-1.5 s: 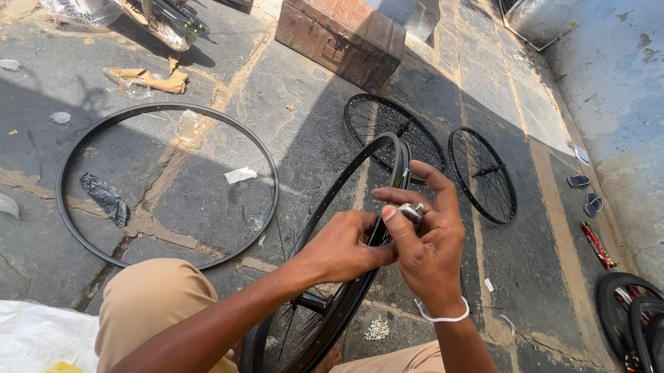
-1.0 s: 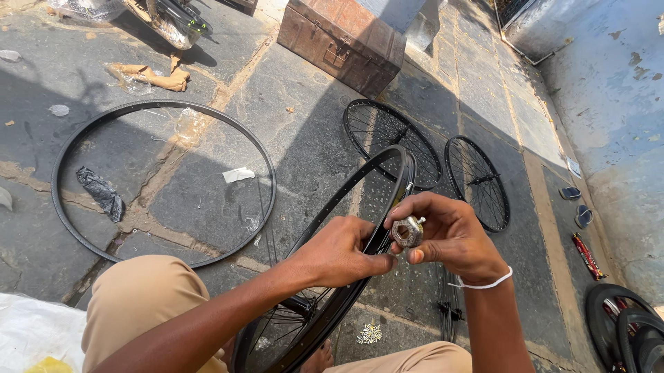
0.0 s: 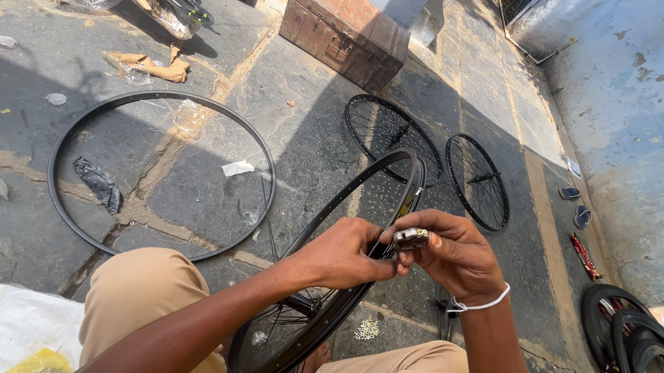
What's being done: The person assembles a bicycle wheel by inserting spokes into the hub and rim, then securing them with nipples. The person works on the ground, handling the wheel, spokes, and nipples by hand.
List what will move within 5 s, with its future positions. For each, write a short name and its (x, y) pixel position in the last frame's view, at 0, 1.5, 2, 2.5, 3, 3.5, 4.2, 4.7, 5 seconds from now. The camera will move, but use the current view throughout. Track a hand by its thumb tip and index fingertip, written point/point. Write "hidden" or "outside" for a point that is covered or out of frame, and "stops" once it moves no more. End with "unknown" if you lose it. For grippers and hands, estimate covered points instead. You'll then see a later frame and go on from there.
round metal spoke wrench: (411, 238) (422, 235) (416, 254) (418, 232) (424, 244) (408, 244) (405, 248) (397, 258) (426, 250)
left hand: (394, 273)/(385, 270) (395, 277)/(373, 279) (393, 286)/(383, 283) (396, 280)/(380, 280) (395, 279)/(377, 278) (394, 281)/(372, 280) (396, 285)/(379, 282) (396, 288)/(376, 284) (395, 292)/(374, 290)
right hand: (438, 235)/(405, 220) (399, 228)/(417, 218) (438, 276)/(403, 242) (396, 236)/(411, 229) (408, 249)/(403, 229) (402, 253)/(407, 238) (412, 260)/(422, 247) (416, 284)/(404, 252) (413, 248)/(427, 252)

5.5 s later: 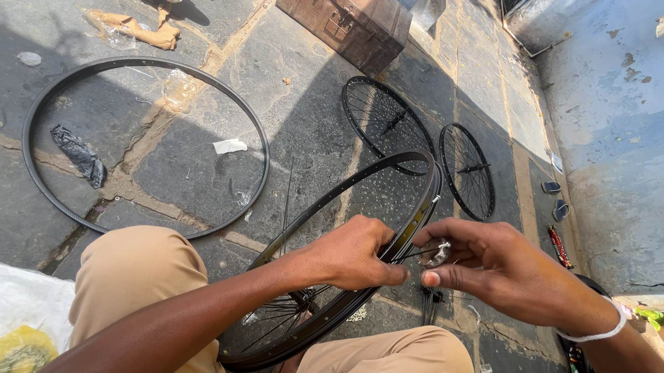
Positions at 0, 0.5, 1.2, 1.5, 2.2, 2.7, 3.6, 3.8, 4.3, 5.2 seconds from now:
black bicycle wheel with hub and loose spokes: (332, 264) (328, 261) (360, 232) (362, 228) (346, 209) (332, 196) (326, 187) (327, 189) (351, 196) (359, 196)
round metal spoke wrench: (438, 253) (438, 253) (429, 251) (428, 278) (426, 349) stops
left hand: (398, 279)/(378, 271) (394, 267)/(373, 266) (395, 246)/(377, 248) (397, 228)/(381, 223) (404, 237)/(369, 189) (348, 272)/(337, 229) (382, 242)/(362, 208) (380, 235)/(360, 201) (368, 254)/(359, 215) (374, 262)/(364, 222)
right hand: (426, 276)/(418, 253) (421, 261)/(415, 254) (401, 268)/(409, 270) (320, 322)/(325, 319) (312, 257)/(315, 243) (289, 237)/(288, 242) (289, 217)/(292, 222) (298, 231)/(298, 233) (331, 213)/(326, 201) (339, 221)/(331, 210)

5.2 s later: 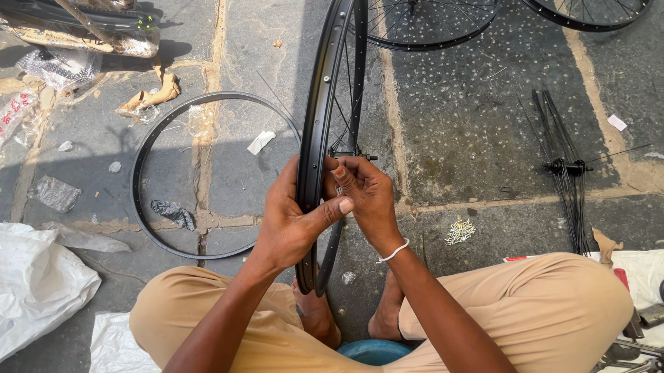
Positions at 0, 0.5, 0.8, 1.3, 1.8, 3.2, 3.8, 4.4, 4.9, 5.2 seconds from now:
black bicycle wheel with hub and loose spokes: (330, 140) (332, 145) (331, 144) (326, 148) (316, 167) (324, 182) (315, 192) stops
small silver spoke nipple: hidden hidden hidden hidden hidden (356, 139) (323, 140) hidden hidden hidden
left hand: (351, 203)/(334, 166) (350, 201)/(332, 166) (349, 200)/(331, 164) (346, 198)/(330, 163) (346, 188)/(326, 171) (361, 188)/(348, 171) stops
right hand: (339, 170)/(335, 162) (340, 188)/(330, 196) (339, 193)/(332, 204) (337, 195)/(327, 207) (452, 173)/(450, 174) (374, 145)/(367, 134) (333, 149)/(314, 136) (331, 146)/(367, 129) (337, 143)/(377, 127) (314, 144)/(333, 130)

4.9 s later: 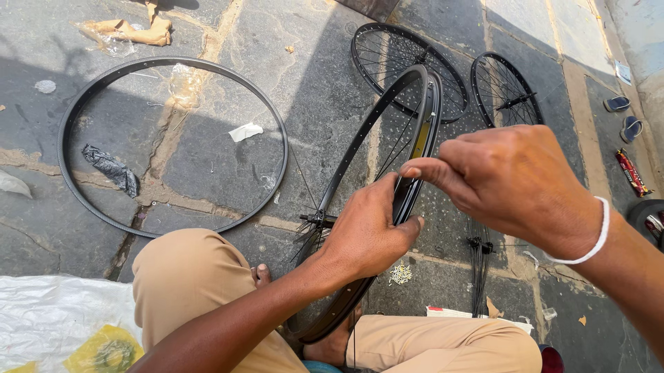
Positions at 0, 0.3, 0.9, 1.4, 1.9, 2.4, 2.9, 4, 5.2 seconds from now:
black bicycle wheel with hub and loose spokes: (365, 205) (364, 205) (378, 191) (375, 177) (374, 183) (374, 180) (362, 204) (353, 206) (365, 200)
small silver spoke nipple: hidden hidden hidden (422, 111) (421, 97) (421, 81) (439, 99) (439, 107) (430, 98)
left hand: (417, 224)/(401, 201) (418, 222)/(400, 202) (414, 215)/(400, 182) (377, 244)/(372, 215) (399, 215)/(385, 185) (404, 211)/(385, 184) (412, 230)/(401, 191) (405, 233)/(396, 206) (399, 225)/(391, 190)
right hand: (423, 175)/(458, 174) (423, 171)/(442, 165) (429, 134)/(459, 152) (438, 139)/(432, 159) (385, 284)/(388, 285) (386, 259)/(385, 265) (426, 189)/(424, 173) (421, 206)/(459, 205) (406, 184)/(430, 191)

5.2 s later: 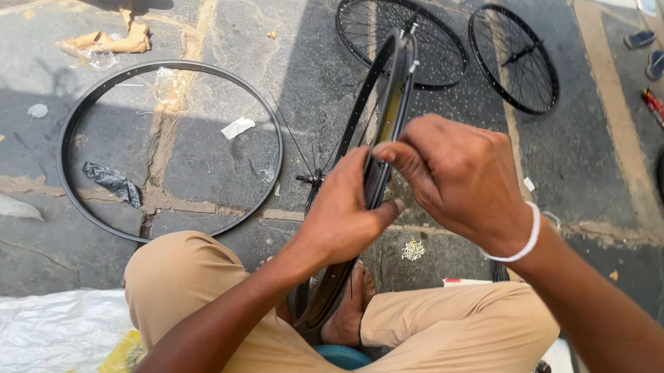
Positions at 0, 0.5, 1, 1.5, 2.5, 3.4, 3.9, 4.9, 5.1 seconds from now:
black bicycle wheel with hub and loose spokes: (358, 181) (349, 154) (326, 136) (334, 137) (329, 141) (324, 138) (327, 141) (353, 150) (357, 152)
small silver spoke nipple: hidden (354, 102) (319, 62) (337, 68) (331, 66) (323, 55) (329, 62) (368, 87) (375, 93)
left hand: (395, 204)/(384, 169) (391, 192)/(362, 136) (362, 187)/(337, 163) (364, 186)/(343, 162) (360, 185)/(339, 159) (366, 171)/(339, 152) (363, 179)/(339, 158) (378, 204)/(363, 173) (382, 210)/(370, 176)
right hand: (396, 161)/(424, 166) (330, 203)/(319, 203) (308, 164)/(314, 171) (311, 178)/(319, 173) (320, 178)/(328, 176) (308, 164)/(314, 172) (319, 171)/(326, 167) (340, 170)/(329, 166) (343, 173)/(332, 169)

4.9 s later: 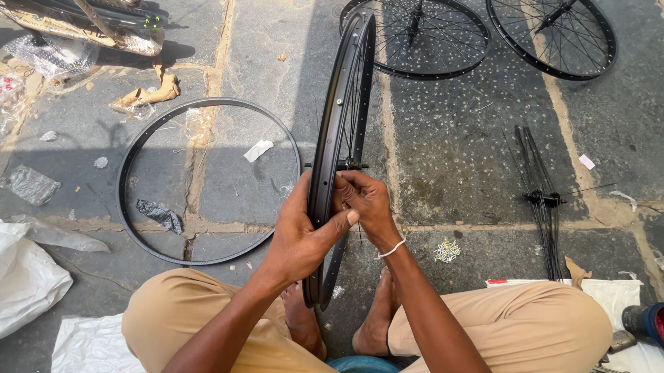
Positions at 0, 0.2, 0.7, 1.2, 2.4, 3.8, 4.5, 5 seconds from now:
black bicycle wheel with hub and loose spokes: (338, 164) (341, 166) (336, 172) (336, 181) (340, 196) (331, 203) (333, 201) (336, 188)
small silver spoke nipple: (339, 102) (346, 105) (336, 98) hidden (358, 45) (352, 57) (360, 56) (356, 37)
small silver spoke nipple: hidden hidden hidden hidden (375, 186) hidden hidden (375, 164)
left hand: (355, 216)/(341, 186) (357, 221)/(347, 188) (355, 215)/(339, 196) (370, 211)/(353, 191) (396, 229)/(380, 194) (387, 230)/(376, 200) (389, 234)/(376, 209) (382, 221)/(370, 193)
right hand: (339, 184)/(332, 181) (342, 186)/(333, 184) (407, 176)/(404, 174) (448, 248)/(451, 247) (386, 189)/(375, 174) (391, 196)/(374, 181) (418, 194)/(404, 178) (384, 164)/(402, 172)

